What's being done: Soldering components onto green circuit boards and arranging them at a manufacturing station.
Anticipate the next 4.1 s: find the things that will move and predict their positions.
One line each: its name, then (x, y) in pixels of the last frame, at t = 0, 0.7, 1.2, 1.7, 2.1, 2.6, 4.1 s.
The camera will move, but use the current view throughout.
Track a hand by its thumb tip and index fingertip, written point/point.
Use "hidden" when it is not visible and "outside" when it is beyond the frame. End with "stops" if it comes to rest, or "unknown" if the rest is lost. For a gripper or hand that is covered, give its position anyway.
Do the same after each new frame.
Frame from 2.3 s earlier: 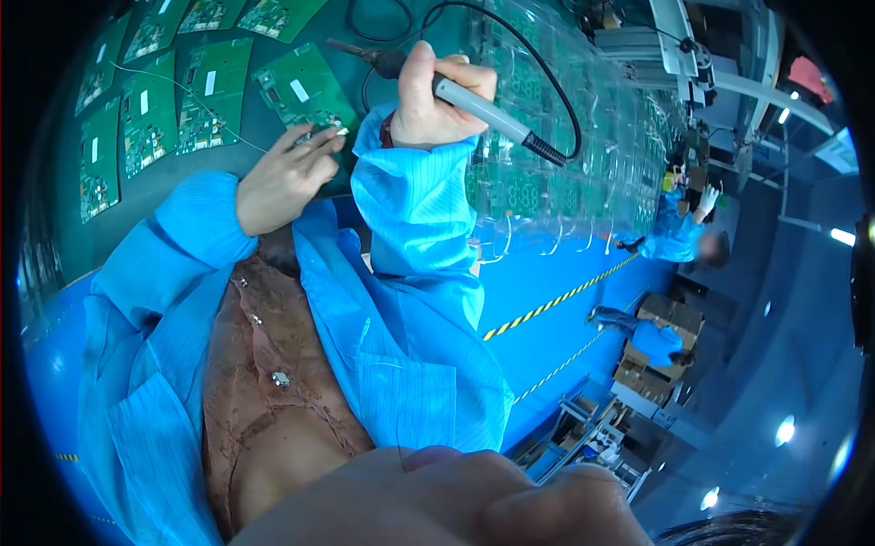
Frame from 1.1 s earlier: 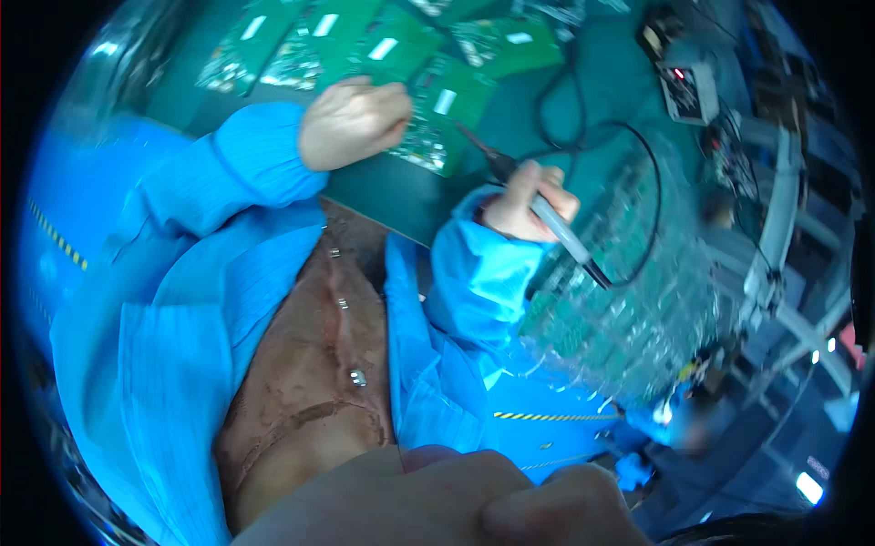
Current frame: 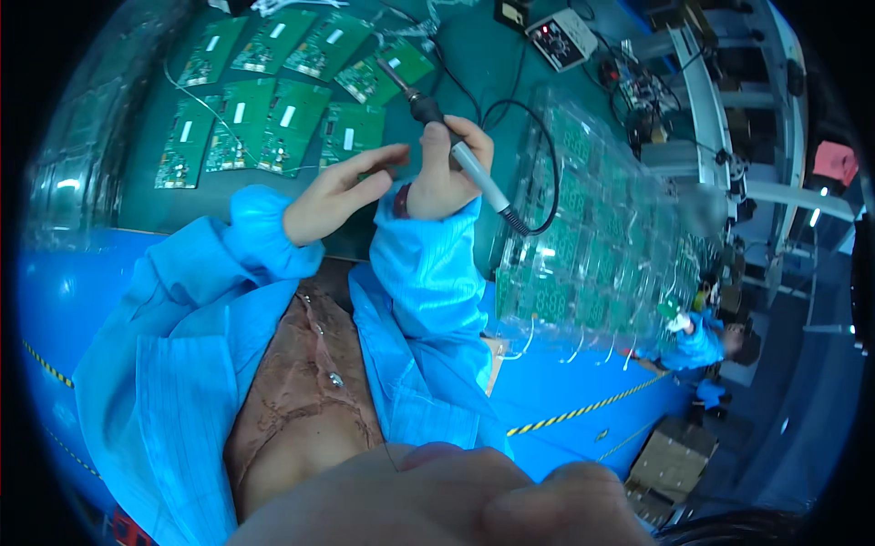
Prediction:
soldering iron: (448, 139) (351, 60) (338, 69) (363, 102) (355, 116) (339, 137) (313, 73)
left hand: (383, 186)/(400, 160) (341, 44)/(382, 40) (342, 53)/(370, 38) (356, 84)/(396, 74) (348, 98)/(388, 82) (335, 121)/(370, 100) (321, 68)/(333, 70)
right hand: (433, 132)/(444, 127) (420, 163)/(426, 128) (536, 344)/(554, 315) (733, 429)/(750, 425) (661, 288)/(669, 290) (651, 278)/(657, 281) (653, 273)/(673, 289)

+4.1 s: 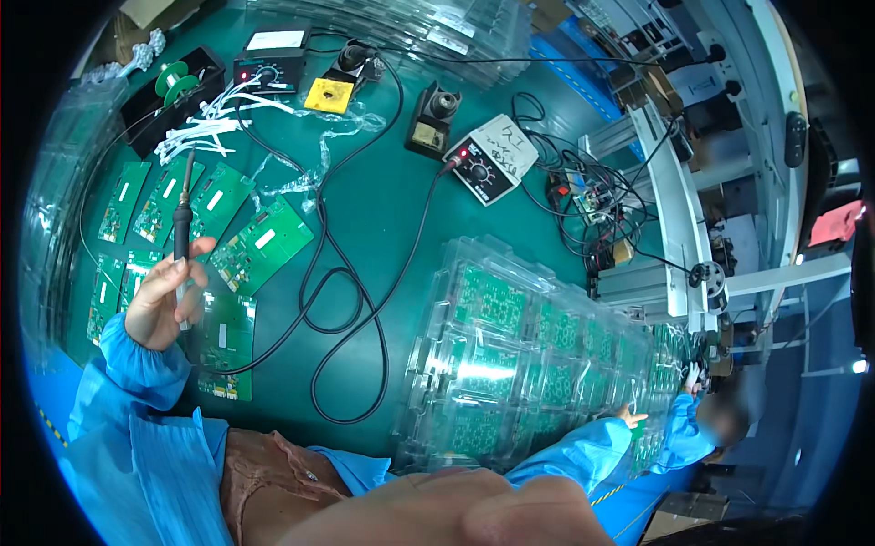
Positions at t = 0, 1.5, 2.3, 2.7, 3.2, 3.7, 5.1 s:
soldering iron: (182, 253) (204, 271) (144, 303) (149, 318) (153, 326) (162, 324) (282, 377)
green circuit board with white ribbon cable: hidden hidden (249, 320) (246, 342) (257, 353) (264, 354) (372, 265)
left hand: (182, 253)/(210, 240) (210, 294)/(240, 268) (165, 333)/(164, 305) (169, 355)/(173, 321) (172, 362)/(177, 332) (183, 364)/(185, 338) (269, 389)/(315, 376)
right hand: (624, 405)/(648, 418) (673, 353)/(681, 324) (301, 414)/(297, 370) (281, 436)/(270, 406) (292, 445)/(279, 418) (297, 446)/(287, 420) (282, 465)/(307, 421)

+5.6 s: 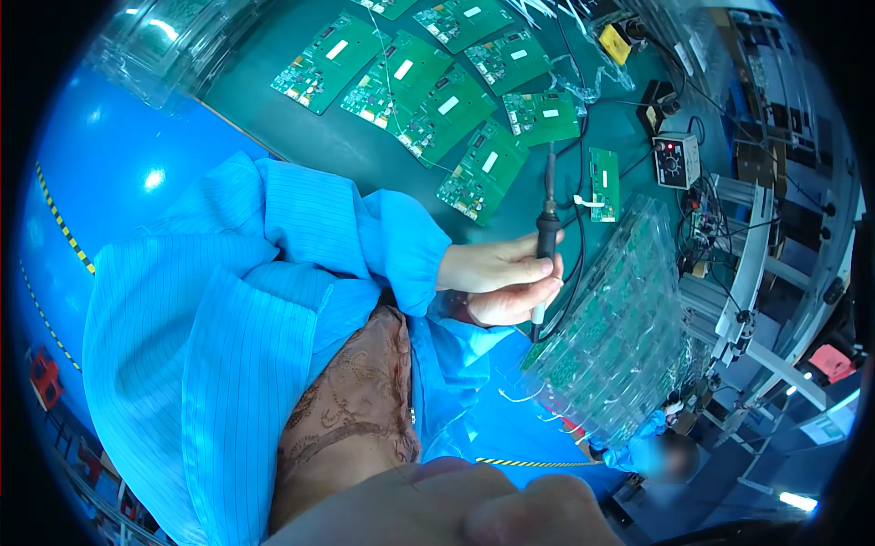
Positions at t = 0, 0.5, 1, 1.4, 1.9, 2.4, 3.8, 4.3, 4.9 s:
soldering iron: (545, 250) (574, 252) (548, 232) (546, 249) (529, 254) (519, 252) stops
solder wire: (391, 96) (399, 78) (420, 48) (420, 48) (409, 71) (401, 75) (400, 81) stops
left hand: (551, 269)/(561, 254) (446, 183)/(464, 166) (436, 162)/(440, 160) (447, 170)/(453, 166) (443, 181)/(438, 178) stops
right hand: (562, 287)/(564, 257) (576, 243)/(582, 249) (533, 212)/(549, 215) (541, 222)/(547, 238) (524, 226)/(529, 244) (509, 221)/(518, 239) stops

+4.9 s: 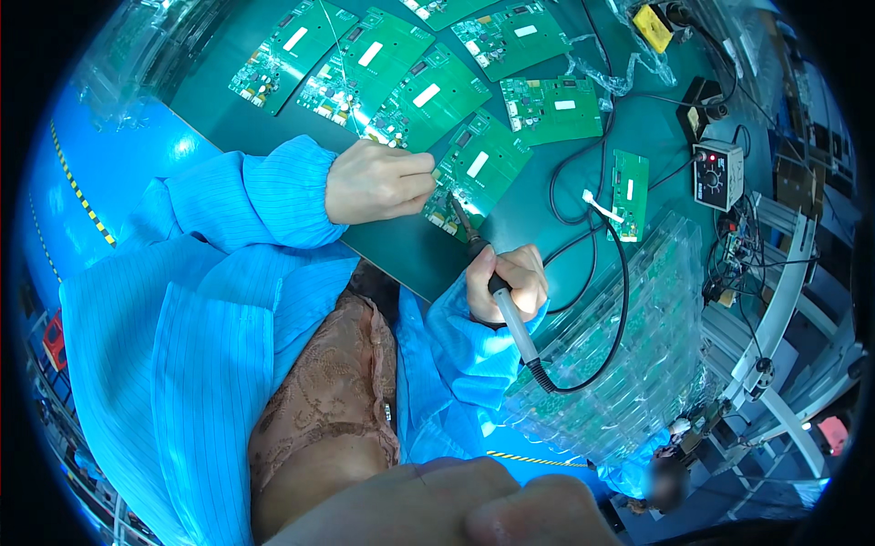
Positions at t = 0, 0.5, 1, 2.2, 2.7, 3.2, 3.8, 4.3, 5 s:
soldering iron: (496, 283) (495, 282) (503, 286) (533, 285) (559, 301) (575, 297) (776, 177) (754, 125) (745, 121)
solder wire: (344, 75) (348, 75) (351, 75) (326, 65) outside outside outside stops
left hand: (420, 189)/(414, 186) (422, 194)/(416, 189) (424, 195)/(416, 189) (414, 181)/(412, 175) outside (298, 36)/(302, 29) (261, 89)/(262, 79) stops
right hand: (483, 240)/(497, 266) (484, 241)/(497, 265) (487, 240)/(500, 263) (533, 246)/(539, 269) (566, 254)/(567, 267) (575, 250)/(582, 255) (769, 199)/(758, 179) (744, 139)/(729, 130) (731, 132)/(713, 125)

